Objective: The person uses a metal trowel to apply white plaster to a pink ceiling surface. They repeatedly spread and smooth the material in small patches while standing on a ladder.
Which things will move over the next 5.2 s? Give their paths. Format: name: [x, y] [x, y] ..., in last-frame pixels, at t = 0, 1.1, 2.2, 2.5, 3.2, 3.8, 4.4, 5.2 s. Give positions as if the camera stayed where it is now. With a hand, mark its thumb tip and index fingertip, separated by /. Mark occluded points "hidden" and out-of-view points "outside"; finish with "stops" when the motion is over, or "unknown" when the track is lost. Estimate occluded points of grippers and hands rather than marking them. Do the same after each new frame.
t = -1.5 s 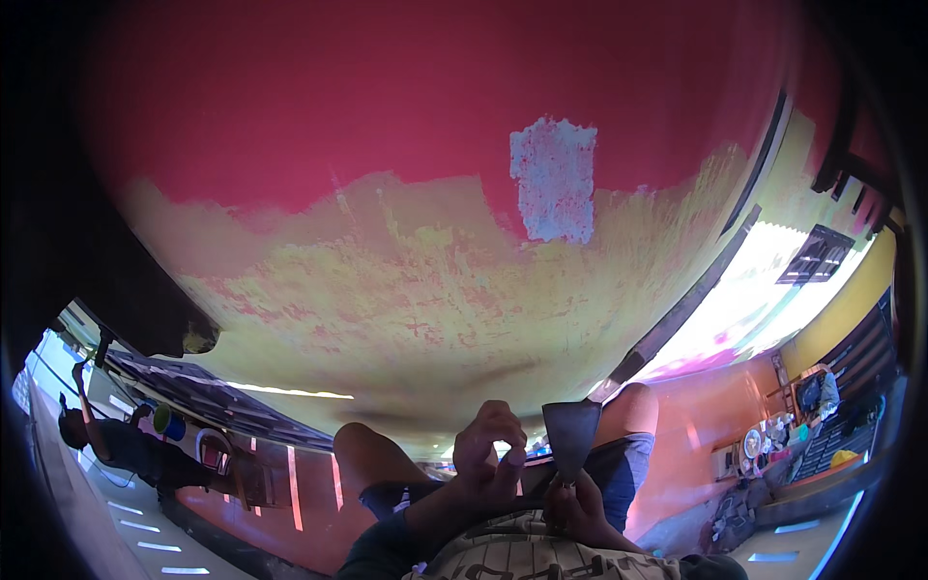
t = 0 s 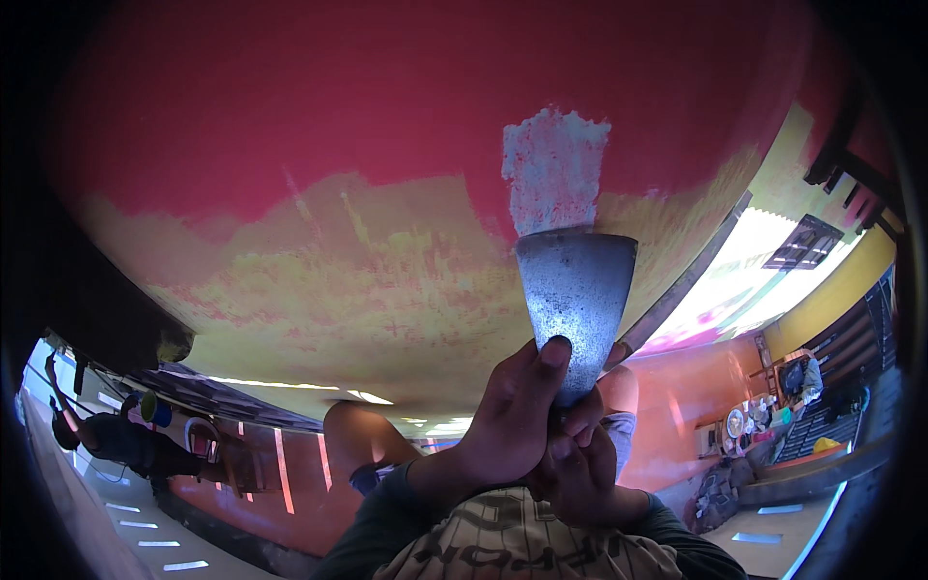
metal putty knife: [576, 322] [575, 316] [574, 320] [573, 320] [567, 311] [574, 303] [569, 306] [577, 280]
left hand: [551, 332]/[609, 345] [551, 324]/[611, 340] [558, 322]/[608, 341] [554, 331]/[611, 344] [551, 320]/[605, 334] [553, 312]/[610, 331] [550, 313]/[610, 332] [555, 296]/[617, 320]
right hand: [554, 439]/[538, 444] [568, 424]/[536, 438] [566, 424]/[541, 428] [564, 433]/[552, 439] [561, 414]/[540, 422] [561, 416]/[544, 415] [566, 412]/[546, 420] [568, 412]/[542, 428]

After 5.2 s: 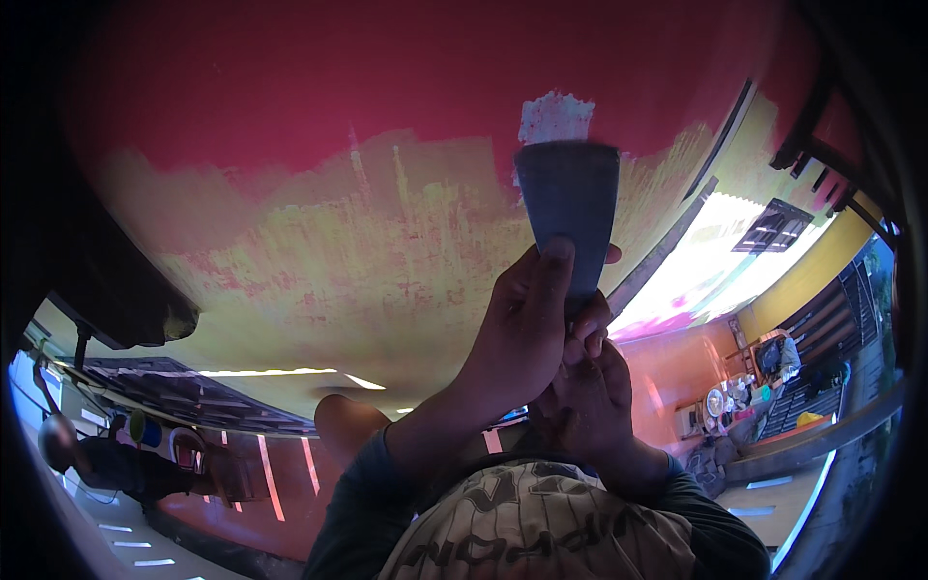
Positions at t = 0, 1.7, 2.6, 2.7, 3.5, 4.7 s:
metal putty knife: [570, 229] [569, 242] [527, 350] [526, 351] [538, 279] [539, 283]
left hand: [555, 237]/[604, 264] [564, 230]/[604, 256] [525, 356]/[551, 361] [521, 363]/[547, 365] [546, 350]/[558, 319] [544, 352]/[562, 327]
right hand: [571, 342]/[549, 363] [575, 343]/[555, 349] [570, 410]/[560, 387] [589, 394]/[583, 369] [506, 239]/[536, 237] [517, 255]/[529, 238]

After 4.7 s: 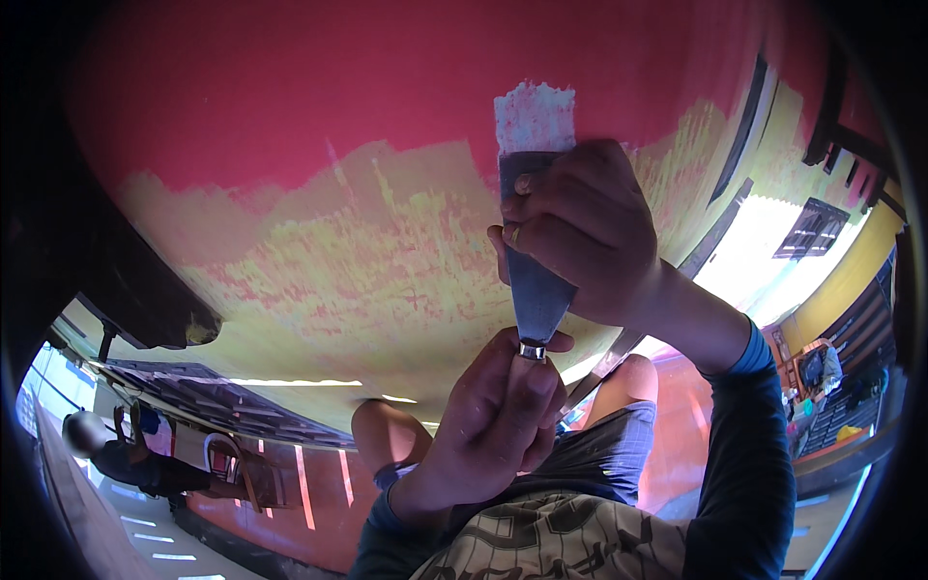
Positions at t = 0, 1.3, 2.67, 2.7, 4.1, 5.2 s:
left hand: [541, 367]/[567, 341] [548, 367]/[576, 359] [539, 358]/[569, 358] [540, 359]/[570, 358] [538, 353]/[566, 355] [531, 354]/[553, 351]
right hand: [516, 263]/[523, 244] [513, 255]/[536, 266] [510, 249]/[525, 255] [510, 254]/[524, 261] [506, 247]/[517, 242] [510, 255]/[526, 235]

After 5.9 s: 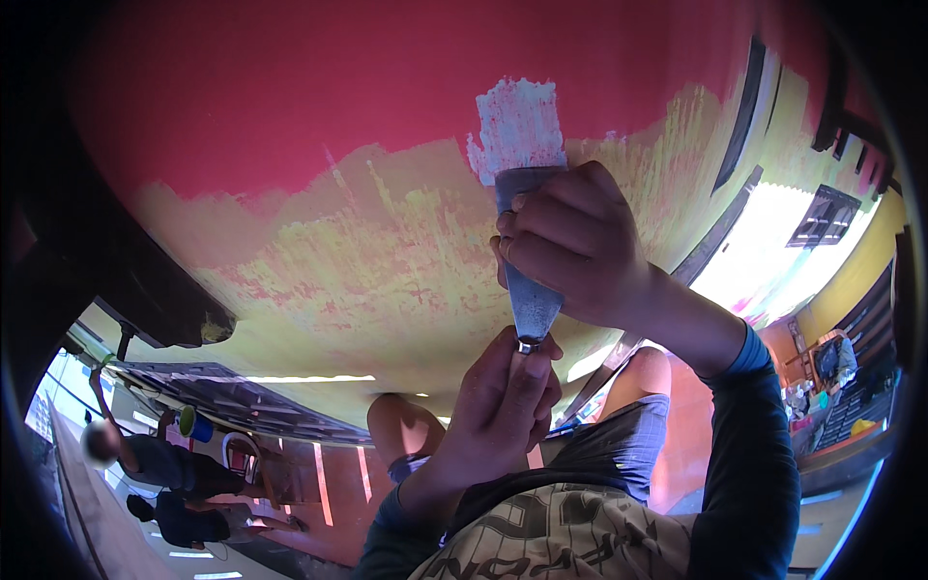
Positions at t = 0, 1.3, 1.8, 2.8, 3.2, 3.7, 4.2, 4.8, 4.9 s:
metal putty knife: [532, 297] [520, 272] [528, 305] [569, 384] [569, 376] [597, 342] [586, 203] [554, 188] [554, 184]
left hand: [541, 348]/[562, 349] [524, 338]/[544, 330] [543, 351]/[562, 354] [536, 427]/[559, 429] [547, 439]/[557, 425] [504, 418]/[502, 401] [633, 362]/[665, 325] [627, 329]/[619, 275] [629, 336]/[609, 278]
right hand: [510, 265]/[527, 251] [496, 246]/[507, 225] [499, 266]/[510, 252] [565, 435]/[537, 411] [551, 403]/[536, 424] [590, 383]/[569, 381] [582, 376]/[579, 343] [544, 384]/[545, 336] [541, 392]/[542, 345]

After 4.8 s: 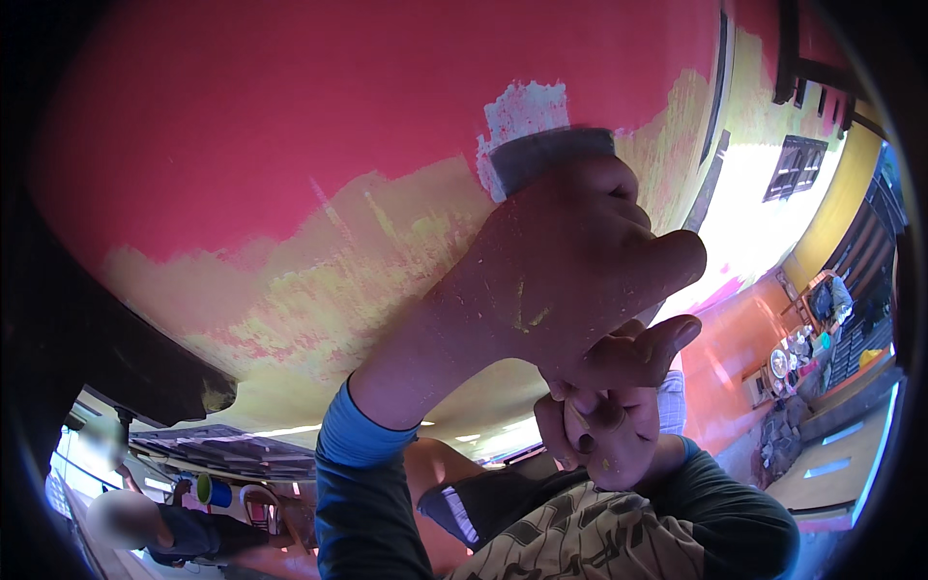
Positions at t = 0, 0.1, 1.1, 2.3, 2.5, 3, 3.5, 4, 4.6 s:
metal putty knife: [566, 196] [565, 191] [556, 184] [535, 147] [547, 169] [542, 186] [539, 165] [547, 209] [555, 192]
left hand: [663, 329]/[649, 277] [669, 336]/[644, 283] [701, 310]/[681, 246] [644, 323]/[671, 281] [633, 329]/[662, 291] [623, 356]/[656, 316] [694, 325]/[676, 247] [698, 328]/[657, 271] [700, 338]/[658, 263]
right hand: [583, 397]/[579, 350] [580, 405]/[576, 359] [594, 357]/[576, 326] [628, 326]/[601, 294] [622, 352]/[595, 295] [619, 361]/[582, 323] [597, 364]/[593, 319] [581, 400]/[574, 327] [590, 431]/[594, 365]

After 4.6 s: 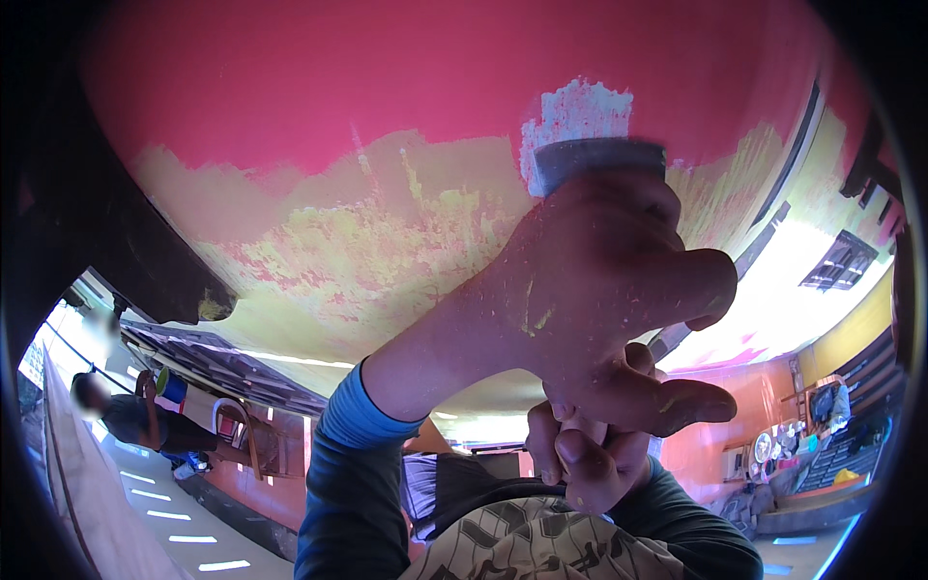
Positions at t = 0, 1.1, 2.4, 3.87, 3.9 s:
metal putty knife: [599, 203] [611, 174] [611, 179] [590, 199] [592, 182]
left hand: [696, 402]/[680, 311] [727, 395]/[697, 296] [726, 440]/[696, 296] [693, 420]/[673, 326] [695, 423]/[670, 322]
right hand: [557, 453]/[584, 390] [575, 434]/[598, 346] [578, 419]/[618, 350] [549, 441]/[564, 370] [544, 440]/[560, 375]

